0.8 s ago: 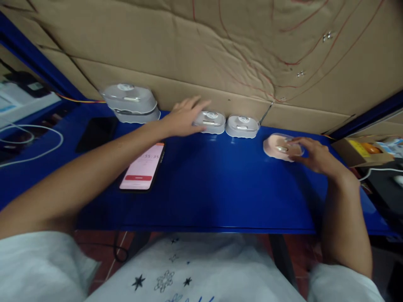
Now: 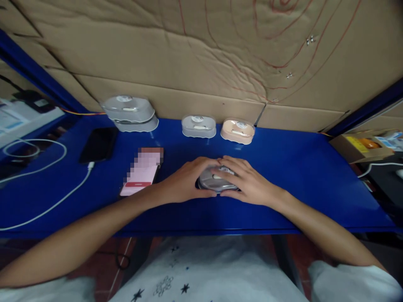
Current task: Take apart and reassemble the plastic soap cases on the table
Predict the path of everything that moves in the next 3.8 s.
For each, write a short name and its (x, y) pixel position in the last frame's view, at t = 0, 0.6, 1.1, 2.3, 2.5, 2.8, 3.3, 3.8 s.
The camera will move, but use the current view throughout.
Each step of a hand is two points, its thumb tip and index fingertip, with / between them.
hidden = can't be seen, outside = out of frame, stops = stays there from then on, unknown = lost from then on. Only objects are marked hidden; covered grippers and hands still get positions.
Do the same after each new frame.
grey soap case body: (218, 180) (221, 180) (223, 167) (237, 149) (226, 157) (214, 173) (216, 176) (214, 168)
clear soap case lid: (219, 174) (232, 154) (232, 150) (232, 150) (232, 150) (232, 150) (235, 149) (211, 165)
cream soap case base: hidden (221, 179) (222, 183) (214, 166) (214, 173) (215, 174) (216, 176) hidden
left hand: (216, 194)/(219, 164) (213, 195)/(218, 163) (209, 191)/(212, 153) (213, 182)/(206, 153) (214, 186)/(205, 148) (217, 196)/(210, 149) (209, 194)/(217, 165) (215, 190)/(202, 140)
right hand: (224, 197)/(212, 169) (232, 189)/(224, 169) (233, 176)/(231, 171) (253, 157)/(241, 148) (242, 171)/(232, 162) (232, 189)/(217, 179) (239, 165)/(235, 147) (230, 185)/(220, 168)

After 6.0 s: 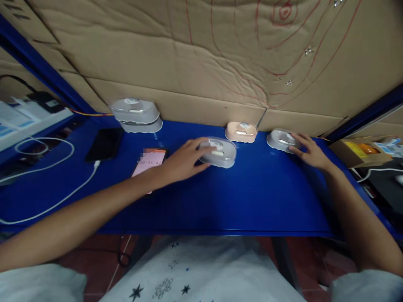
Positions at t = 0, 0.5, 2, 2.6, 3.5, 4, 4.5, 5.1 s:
grey soap case body: (281, 141) (244, 135) stops
clear soap case lid: (283, 137) (245, 131) stops
grey soap case body: (217, 154) (220, 171) (223, 180) (236, 157) (220, 176) (223, 175) (218, 171) (219, 172)
clear soap case lid: (218, 148) (221, 167) (238, 151) (238, 151) (238, 151) (237, 150) (222, 158) (219, 167)
cream soap case base: hidden hidden (224, 180) (231, 195) (227, 182) (225, 175) hidden hidden
left hand: (209, 164)/(217, 151) (216, 186)/(220, 161) (213, 197)/(218, 168) (217, 210)/(224, 198) (216, 194)/(221, 165) (211, 193)/(217, 176) (215, 188)/(209, 154) (214, 187)/(212, 165)
right hand: (289, 147)/(290, 135) (231, 189)/(220, 162) (228, 198)/(233, 185) (235, 173)/(244, 165) (231, 192)/(221, 176) (243, 163)/(238, 149) (236, 176)/(229, 158) (231, 186)/(220, 169)

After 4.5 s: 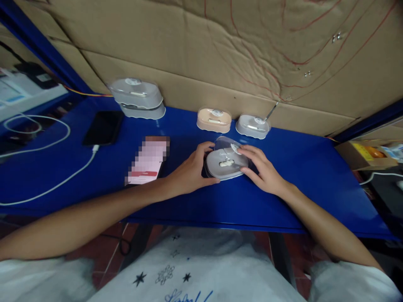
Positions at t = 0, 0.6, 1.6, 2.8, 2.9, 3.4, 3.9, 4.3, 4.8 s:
grey soap case body: (226, 164) (227, 166) (279, 135) (254, 128) stops
clear soap case lid: (230, 151) (227, 160) (280, 131) (255, 124) stops
peach soap case body: (214, 121) (214, 121) (226, 158) (227, 175) (227, 175) (257, 147) (230, 172) (228, 174) (225, 171)
clear soap case lid: (215, 116) (215, 116) (228, 153) (252, 153) (252, 153) (252, 153) (252, 153) (250, 150) (245, 152)
cream soap case base: hidden hidden hidden hidden hidden (228, 184) (227, 178) (227, 174) (225, 171)
left hand: (219, 181)/(215, 145) (218, 180)/(218, 157) (213, 165)/(223, 154) (219, 194)/(228, 154) (220, 195)/(228, 153) (218, 208)/(231, 161) (223, 194)/(223, 147) (218, 192)/(229, 169) (216, 190)/(224, 148)
right hand: (242, 171)/(236, 151) (236, 181)/(226, 162) (284, 142)/(282, 128) (234, 196)/(224, 175) (233, 193)/(223, 178) (274, 137)/(261, 151) (238, 190)/(230, 176) (248, 169)/(241, 150) (258, 156)/(249, 143)

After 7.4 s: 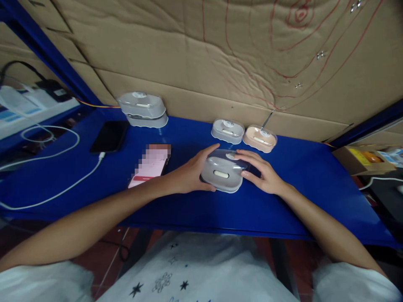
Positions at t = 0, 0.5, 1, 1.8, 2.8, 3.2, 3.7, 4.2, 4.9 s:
grey soap case body: (222, 174) (223, 174) (241, 155) (223, 174) (248, 177) (238, 176) (238, 177) (229, 170) (230, 167)
clear soap case lid: (229, 159) (236, 151) (236, 151) (236, 151) (237, 151) (235, 150) (238, 168) (230, 165) (231, 163)
cream soap case base: (221, 174) (222, 174) (224, 182) hidden hidden (239, 176) hidden hidden hidden
left hand: (217, 193)/(219, 145) (221, 192)/(222, 152) (219, 197)/(220, 149) (216, 194)/(222, 152) (228, 164)/(233, 145) (227, 153)/(225, 147) (228, 189)/(232, 165) (219, 180)/(223, 166) (220, 179)/(230, 159)
right hand: (242, 173)/(235, 157) (234, 193)/(225, 174) (259, 149)/(241, 152) (233, 192)/(224, 179) (259, 191)/(248, 180) (247, 182)/(242, 159) (245, 190)/(237, 168) (238, 184)/(229, 165) (238, 180)/(231, 162)

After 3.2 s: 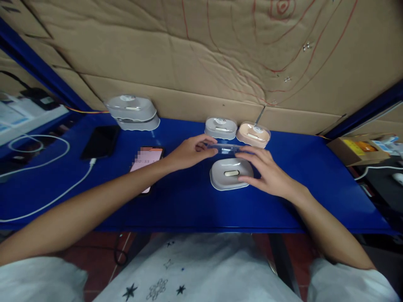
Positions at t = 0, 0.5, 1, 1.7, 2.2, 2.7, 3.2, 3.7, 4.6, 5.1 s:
grey soap case body: (231, 174) (231, 175) (223, 168) (223, 165) (223, 164) (238, 146) (251, 132) stops
clear soap case lid: (225, 148) (230, 166) (223, 163) (223, 161) (223, 160) (239, 142) (252, 128) stops
grey soap case body: (220, 129) (220, 129) (220, 129) (220, 129) (220, 129) (221, 132) (220, 169) (220, 176) (231, 152) (232, 156)
clear soap case lid: (221, 125) (221, 125) (221, 125) (221, 125) (221, 125) (221, 127) (221, 164) (230, 153) (238, 145) (238, 145)
left hand: (218, 152)/(217, 145) (222, 188)/(225, 164) (213, 179)/(216, 164) (214, 178)/(222, 157) (216, 178)/(223, 159) (216, 140)/(220, 125) (215, 182)/(220, 155) (213, 193)/(216, 149) (214, 189)/(213, 145) (215, 187)/(210, 145)
right hand: (240, 180)/(234, 156) (239, 187)/(230, 166) (232, 181)/(222, 164) stops

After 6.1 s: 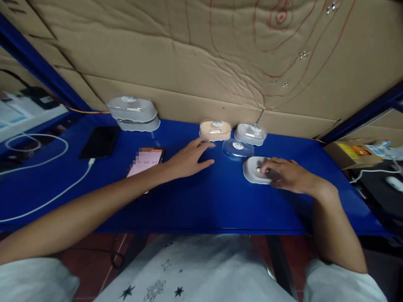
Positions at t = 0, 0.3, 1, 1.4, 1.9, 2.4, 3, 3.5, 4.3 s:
grey soap case body: (259, 170) (255, 172) (242, 178) (231, 182) (226, 176) (224, 175) stops
clear soap case lid: (237, 148) (239, 151) (243, 169) (232, 174) (225, 170) stops
left hand: (215, 162)/(216, 148) (230, 160)/(235, 144) (239, 182)/(241, 162) (227, 201)/(230, 166) (220, 189)/(226, 163) (212, 188)/(224, 166) (214, 189)/(219, 165) (214, 189)/(222, 162) (215, 188)/(222, 157)

